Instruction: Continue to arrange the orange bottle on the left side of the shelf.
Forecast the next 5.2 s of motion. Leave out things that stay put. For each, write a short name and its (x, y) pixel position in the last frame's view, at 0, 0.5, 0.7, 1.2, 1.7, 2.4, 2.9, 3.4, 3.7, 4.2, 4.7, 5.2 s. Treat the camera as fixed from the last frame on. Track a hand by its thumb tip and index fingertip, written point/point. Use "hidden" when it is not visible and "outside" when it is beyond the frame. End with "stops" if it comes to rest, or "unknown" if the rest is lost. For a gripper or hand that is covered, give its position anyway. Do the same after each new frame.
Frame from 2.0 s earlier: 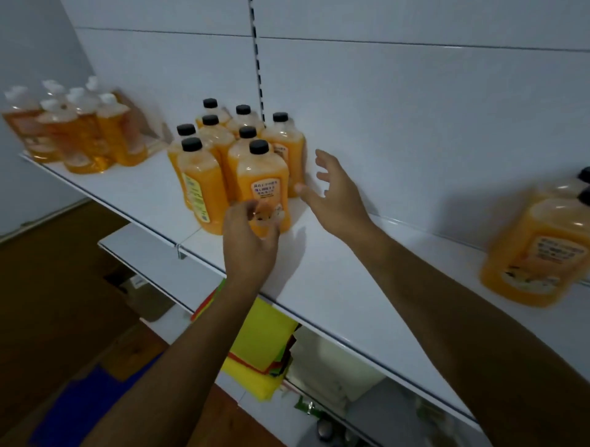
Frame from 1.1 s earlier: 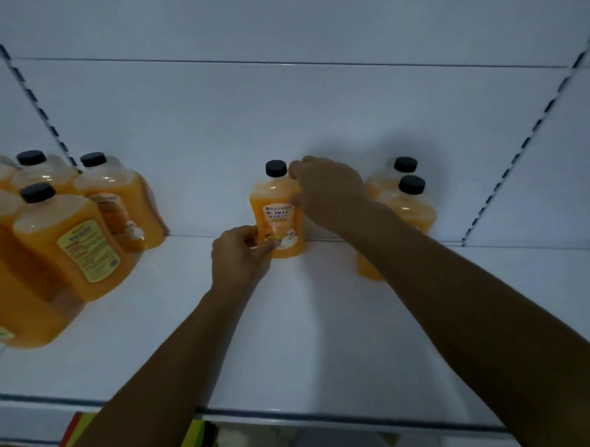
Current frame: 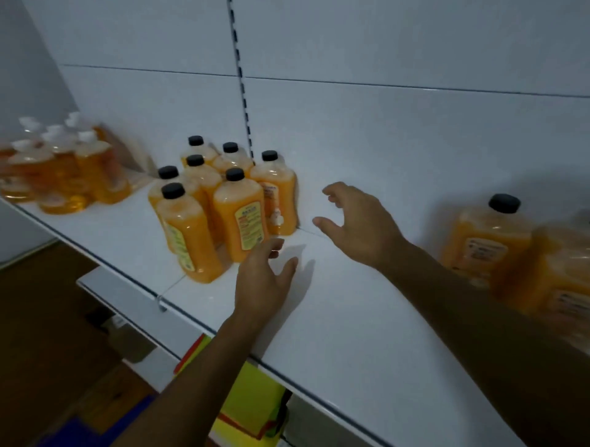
orange bottle with black cap: (190, 235) (183, 234) (189, 235) (226, 261) (399, 260) (471, 273) (453, 261) stops
orange bottle with black cap: (242, 216) (242, 216) (242, 216) (242, 216) (242, 216) (242, 216) (242, 216) (242, 216) (234, 212) (286, 226) (359, 223) (387, 229)
left hand: (296, 255)/(284, 237) (184, 256)/(152, 239) (203, 264)/(181, 238) (251, 294)/(233, 249) (377, 284)/(400, 274) (452, 295)/(443, 264) (410, 282)/(395, 250) (240, 247)/(222, 236) (250, 244)/(236, 224) (283, 250)/(288, 236) (346, 243)/(356, 229) (385, 263)/(368, 234)
right hand: (312, 217)/(323, 189) (167, 219)/(185, 189) (175, 222)/(187, 190) (208, 238)/(226, 204) (402, 217)/(414, 189) (466, 258)/(502, 220) (410, 224)/(438, 181) (252, 207)/(262, 174) (232, 205)/(239, 173) (298, 190)/(299, 180) (376, 197)/(380, 174) (375, 201)/(404, 178)

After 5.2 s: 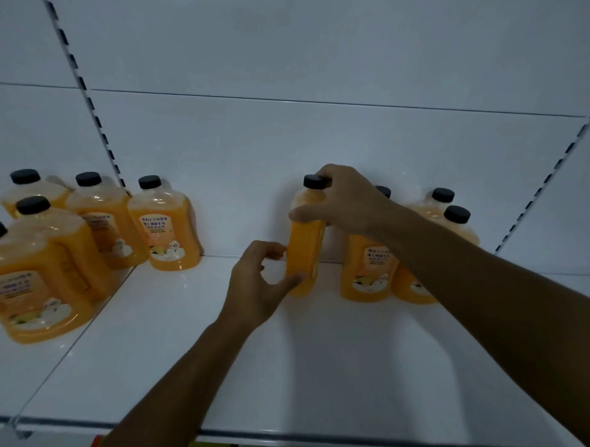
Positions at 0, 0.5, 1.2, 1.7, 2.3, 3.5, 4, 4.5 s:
orange bottle with black cap: (306, 238) (299, 238) (321, 231) (312, 209) stops
orange bottle with black cap: (164, 226) (164, 226) (164, 226) (164, 226) (164, 234) (319, 251) (320, 253) (308, 249)
left hand: (307, 269)/(284, 244) (288, 256)/(290, 236) (318, 252)/(304, 233) (180, 245)/(163, 234) (182, 263)/(169, 243) (317, 279)/(305, 258) (314, 279)/(304, 259) (145, 303)/(136, 300)
right hand: (287, 213)/(306, 185) (304, 209)/(293, 178) (328, 205)/(310, 177) (192, 220)/(198, 182) (163, 227)/(179, 202) (318, 236)/(329, 192) (321, 234)/(334, 194) (150, 274)/(158, 219)

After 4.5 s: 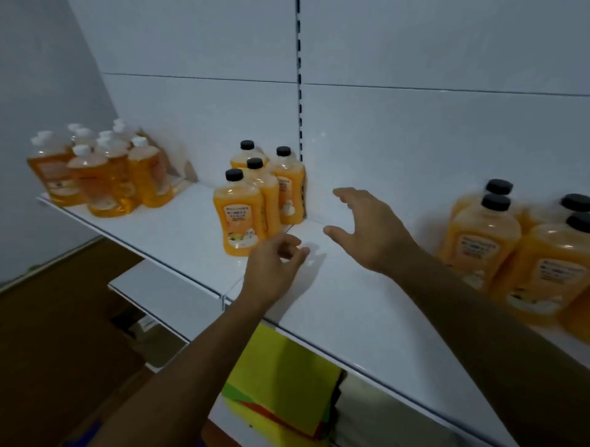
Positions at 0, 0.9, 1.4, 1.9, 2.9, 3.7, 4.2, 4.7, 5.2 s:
orange bottle with black cap: (240, 215) (294, 223) (399, 212) (416, 217) (423, 187) stops
orange bottle with black cap: (264, 192) (264, 192) (264, 192) (264, 192) (256, 199) (286, 205) (372, 226) (400, 225) (404, 226)
left hand: (307, 249)/(300, 245) (288, 245)/(286, 229) (392, 231)/(392, 216) (406, 237)/(406, 222) (251, 220)/(237, 210) (292, 216)/(300, 200) (374, 252)/(380, 228) (395, 253)/(389, 228) (399, 257)/(393, 238)
right hand: (322, 225)/(333, 186) (293, 194)/(300, 158) (405, 187)/(410, 154) (430, 195)/(432, 169) (257, 186)/(270, 162) (297, 177)/(320, 162) (380, 198)/(392, 184) (406, 208)/(421, 174) (410, 211)/(424, 172)

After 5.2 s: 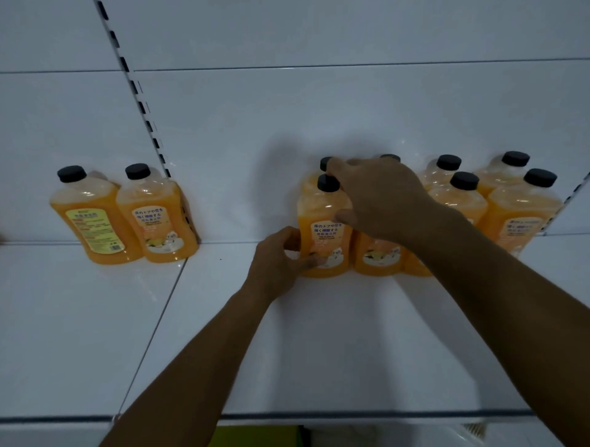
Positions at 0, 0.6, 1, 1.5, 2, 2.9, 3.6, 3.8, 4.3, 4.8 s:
orange bottle with black cap: (156, 215) (156, 215) (156, 215) (165, 224) (230, 215) (274, 212) (268, 212) stops
orange bottle with black cap: (94, 218) (94, 218) (94, 218) (94, 218) (94, 218) (94, 218) (94, 218) (90, 219) (111, 232) (205, 255)
left hand: (325, 257)/(310, 237) (293, 263)/(275, 235) (166, 252)/(140, 237) (179, 255)/(169, 240) (240, 247)/(228, 231) (271, 241)/(265, 226) (111, 254)/(80, 243) (123, 252)/(106, 234) (175, 256)/(115, 230) (207, 292)/(230, 250)
right hand: (326, 211)/(327, 163) (297, 208)/(309, 158) (180, 224)/(191, 185) (163, 217)/(170, 188) (226, 206)/(234, 168) (287, 185)/(275, 154) (102, 216)/(112, 174) (98, 211)/(104, 180) (104, 213)/(130, 196) (197, 191)/(205, 161)

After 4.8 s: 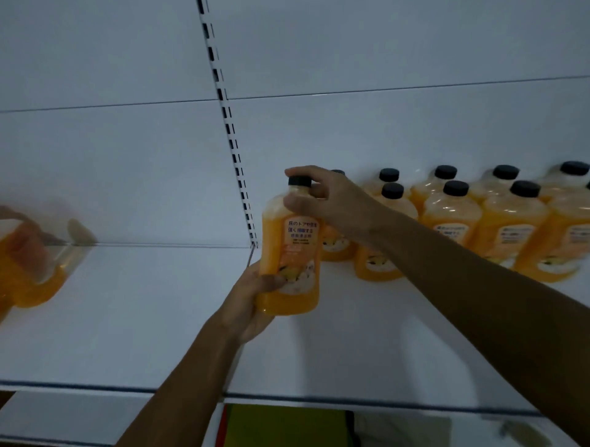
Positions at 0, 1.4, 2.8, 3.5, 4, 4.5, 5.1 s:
orange bottle with black cap: (292, 251) (331, 235) hidden hidden (313, 232) stops
orange bottle with white cap: (14, 258) (14, 258) (14, 258) (65, 250) (152, 236) (179, 223) (167, 219)
left hand: (295, 283)/(300, 250) (326, 263)/(319, 246) (22, 296)/(9, 274) (79, 276)/(47, 250) (159, 269)/(158, 243) (188, 249)/(183, 226) (180, 246)/(177, 229)
right hand: (286, 196)/(286, 172) (315, 215)/(331, 181) outside/(29, 215) (60, 247)/(69, 213) (152, 226)/(151, 202) (185, 218)/(189, 189) (178, 213)/(181, 182)

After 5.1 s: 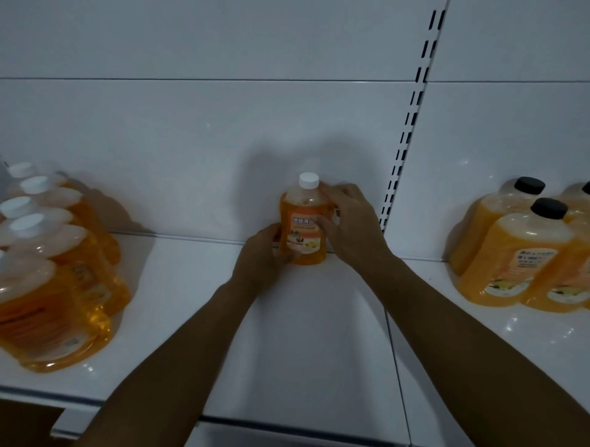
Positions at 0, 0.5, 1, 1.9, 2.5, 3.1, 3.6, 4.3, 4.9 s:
orange bottle with white cap: (305, 221) (305, 221) (298, 196) stops
orange bottle with white cap: (41, 315) (41, 315) (41, 315) (147, 271) (294, 238) (308, 243) stops
orange bottle with white cap: (74, 263) (74, 263) (74, 263) (74, 263) (74, 263) (74, 263) (74, 263) (74, 263) (154, 260)
left hand: (300, 250)/(291, 229) (294, 258)/(273, 233) (116, 328)/(114, 350) (169, 288)/(127, 278) (284, 272)/(287, 247) (303, 274)/(291, 250) (303, 275)/(288, 253) (83, 302)/(51, 293) (164, 288)/(141, 266)
right hand: (314, 214)/(319, 178) (314, 214)/(320, 176) (72, 283)/(80, 235) (84, 264)/(181, 202) (298, 218)/(297, 195) (320, 237)/(322, 200) (319, 238)/(325, 197) (60, 263)/(67, 201) (143, 250)/(129, 189)

